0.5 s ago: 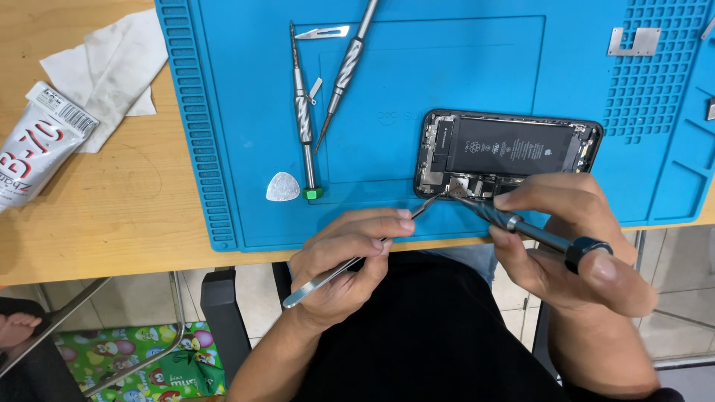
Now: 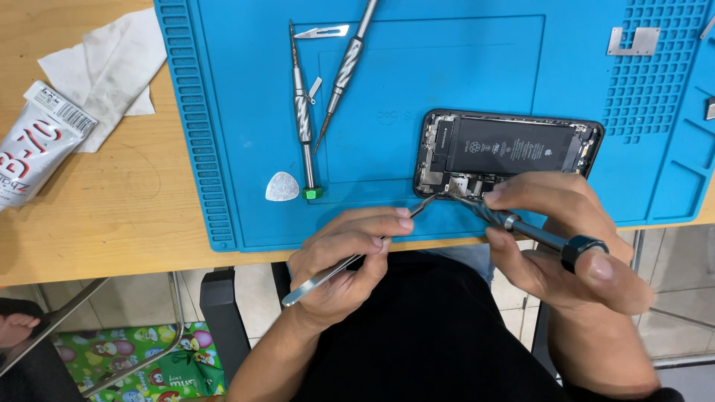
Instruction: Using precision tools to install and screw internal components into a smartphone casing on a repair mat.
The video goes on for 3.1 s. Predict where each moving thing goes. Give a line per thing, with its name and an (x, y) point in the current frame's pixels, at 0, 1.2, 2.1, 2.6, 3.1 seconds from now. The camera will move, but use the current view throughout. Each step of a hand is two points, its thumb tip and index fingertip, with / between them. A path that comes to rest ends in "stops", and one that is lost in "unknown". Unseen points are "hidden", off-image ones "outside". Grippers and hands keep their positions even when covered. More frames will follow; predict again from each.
metal tweezers: (357, 256) (357, 251) (355, 250) (352, 252) (155, 152)
precision screwdriver with black cap: (523, 228) (513, 237) (503, 247) (614, 271) outside
left hand: (391, 244)/(380, 247) (390, 241)/(378, 242) (390, 243)/(380, 241) (385, 245)/(370, 244) (158, 176)/(151, 146)
right hand: (492, 235)/(585, 260) (483, 234)/(569, 278) (470, 234)/(515, 254) (571, 263)/(642, 247) outside

